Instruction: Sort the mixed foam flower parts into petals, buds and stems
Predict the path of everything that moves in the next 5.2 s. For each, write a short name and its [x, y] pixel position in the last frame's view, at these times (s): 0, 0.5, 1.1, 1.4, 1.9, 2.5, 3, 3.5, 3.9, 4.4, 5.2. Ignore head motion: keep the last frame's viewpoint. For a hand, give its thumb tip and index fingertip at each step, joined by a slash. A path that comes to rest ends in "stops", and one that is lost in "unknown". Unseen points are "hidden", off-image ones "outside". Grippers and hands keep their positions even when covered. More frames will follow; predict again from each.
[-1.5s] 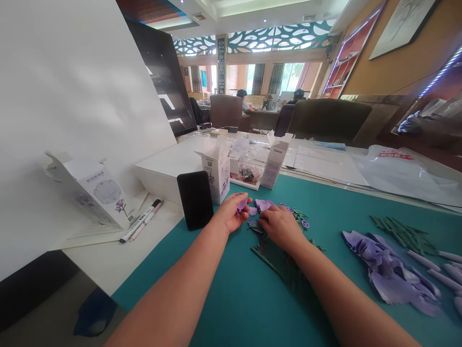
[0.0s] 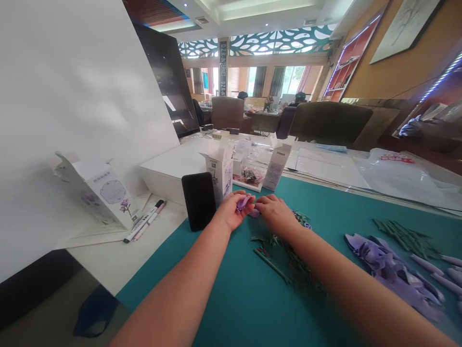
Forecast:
small bunch of purple petals: [243, 203] [242, 202] [249, 208] [249, 209] [251, 210] [253, 209] [250, 207] [253, 210] [265, 216] [339, 239] hidden
short green stem: hidden hidden hidden hidden hidden hidden hidden hidden [280, 199] [412, 227] hidden
left hand: [247, 196]/[242, 193] [237, 187]/[241, 193] [250, 195]/[252, 199] [251, 198]/[250, 199] [252, 198]/[253, 200] [253, 197]/[255, 199] [248, 199]/[249, 195] [252, 203]/[254, 198] [269, 205]/[266, 204] [347, 235]/[340, 223] [410, 262]/[392, 246]
right hand: [259, 212]/[254, 212] [256, 209]/[257, 213] [272, 190]/[266, 190] [276, 201]/[276, 204] [276, 198]/[279, 202] [272, 198]/[268, 201] [259, 216]/[266, 212] [269, 192]/[267, 194] [276, 200]/[271, 200] [407, 232]/[392, 228] [397, 242]/[378, 242]

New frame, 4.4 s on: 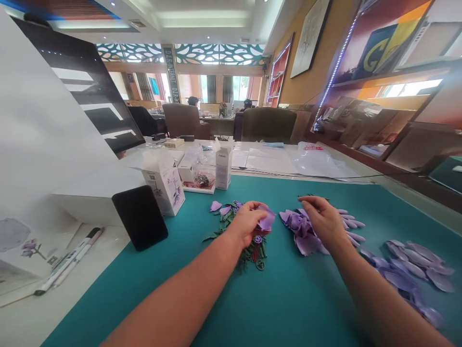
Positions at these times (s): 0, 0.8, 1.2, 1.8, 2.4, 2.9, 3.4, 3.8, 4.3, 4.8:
purple foam petal: [215, 206] [215, 206] [215, 206] [215, 206] [215, 206] [215, 206] [214, 209] [207, 203] stops
pile of purple petals: [303, 231] [308, 235] [310, 236] [311, 237] [298, 232] stops
left hand: [269, 215]/[265, 207] [311, 223]/[303, 214] [320, 221]/[305, 210] [311, 219]/[302, 210] [224, 189]/[228, 202] [198, 197]/[202, 205] [194, 198]/[196, 204] [202, 195]/[203, 202] stops
right hand: [303, 202]/[298, 201] [308, 211]/[300, 213] [307, 213]/[299, 212] [305, 213]/[298, 212] [303, 205]/[296, 203] [228, 203]/[224, 205] [215, 206]/[213, 207] [211, 199]/[210, 203] [222, 209]/[220, 208] [224, 209]/[223, 210]

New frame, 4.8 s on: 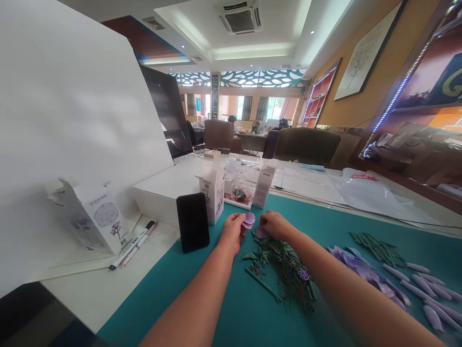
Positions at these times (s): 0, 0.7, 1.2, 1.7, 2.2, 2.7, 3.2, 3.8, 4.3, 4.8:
purple foam petal: [249, 221] [267, 227] [335, 242] hidden hidden hidden hidden hidden hidden hidden
purple foam petal: [261, 232] [270, 228] [336, 243] hidden hidden hidden hidden hidden hidden hidden
pile of purple petals: [365, 274] [365, 274] [365, 274] [365, 274] [365, 285] [368, 277] [368, 278] [371, 282] stops
left hand: [247, 213]/[244, 217] [271, 223]/[262, 224] [279, 228]/[273, 231] [271, 224]/[266, 229] [267, 223]/[264, 227] [266, 222]/[262, 227] [266, 222]/[261, 227] [259, 218]/[256, 222] [267, 270]/[265, 269] [261, 291]/[264, 285]
right hand: [264, 228]/[262, 229] [269, 222]/[268, 225] [340, 241]/[335, 239] [375, 267]/[365, 263] [351, 278]/[348, 254] [339, 287]/[332, 262] [337, 291]/[327, 271] [330, 259]/[318, 251] [290, 227]/[283, 222] unknown

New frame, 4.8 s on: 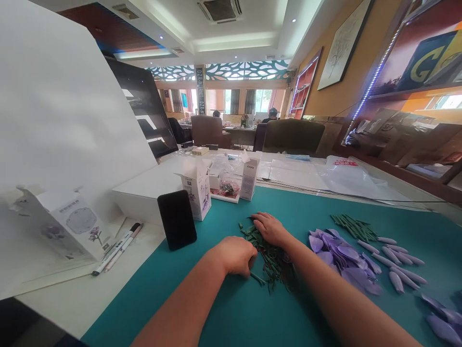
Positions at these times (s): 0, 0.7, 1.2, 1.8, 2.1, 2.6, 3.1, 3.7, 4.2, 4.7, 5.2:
pile of mixed green flower parts: [270, 251] [267, 254] [252, 249] [267, 250] stops
left hand: [245, 278]/[248, 273] [240, 263]/[243, 263] [247, 243]/[247, 241] [248, 232]/[253, 225] [253, 232]/[258, 225] [253, 235]/[260, 222] [255, 235]/[262, 224] [271, 234]/[272, 236] [273, 235]/[273, 241] [272, 235]/[269, 245] [274, 233]/[266, 244]

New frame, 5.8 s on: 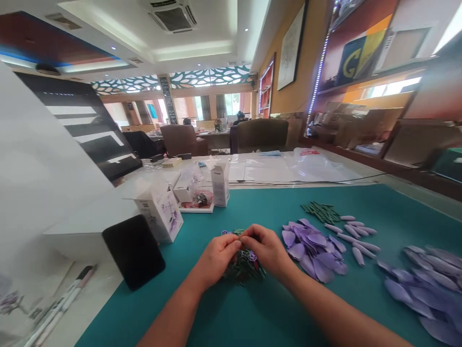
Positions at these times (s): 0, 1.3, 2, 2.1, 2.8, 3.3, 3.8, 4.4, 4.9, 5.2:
short green stem: [240, 237] [306, 206] hidden hidden hidden hidden hidden hidden hidden hidden
thin green stem piece: hidden hidden [256, 208] [251, 216] [243, 228] [242, 233] [241, 235] [238, 234] stops
left hand: [244, 241]/[242, 254] [241, 237]/[244, 247] [237, 238]/[242, 240] [236, 238]/[242, 239] [235, 239]/[242, 236] [237, 239]/[242, 241] [238, 241]/[239, 251] [237, 240]/[229, 254] stops
right hand: [242, 239]/[242, 243] [310, 208]/[311, 209] [258, 213]/[253, 204] [251, 221]/[246, 210] [247, 227]/[243, 228] [247, 227]/[246, 233] [246, 230]/[247, 238] [242, 229]/[247, 237] [241, 231]/[245, 239] [240, 232]/[244, 240]

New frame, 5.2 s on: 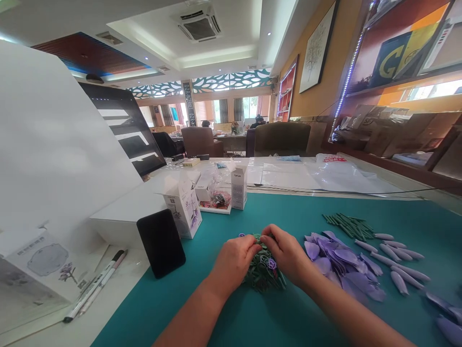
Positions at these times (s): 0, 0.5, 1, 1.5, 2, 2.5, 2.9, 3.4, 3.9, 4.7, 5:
thin green stem piece: [258, 238] [259, 236] [258, 237] [238, 225] [245, 219] [247, 222] [250, 226] [256, 230] [263, 235] [261, 239] [261, 239]
left hand: [259, 245]/[250, 257] [258, 243]/[254, 254] [257, 242]/[248, 256] [241, 231]/[246, 224] [243, 232]/[248, 226] [245, 234]/[250, 230] [245, 237]/[252, 235] [254, 236]/[258, 237] [258, 242]/[263, 248] [260, 243]/[260, 259] [261, 244]/[259, 261]
right hand: [262, 236]/[265, 244] [263, 233]/[269, 243] [261, 234]/[267, 245] [275, 241]/[271, 248] [286, 253]/[282, 258] [282, 251]/[279, 258] [283, 252]/[279, 258] [269, 229]/[266, 229] [268, 227]/[269, 232] [267, 237]/[265, 240] [267, 238]/[265, 242]

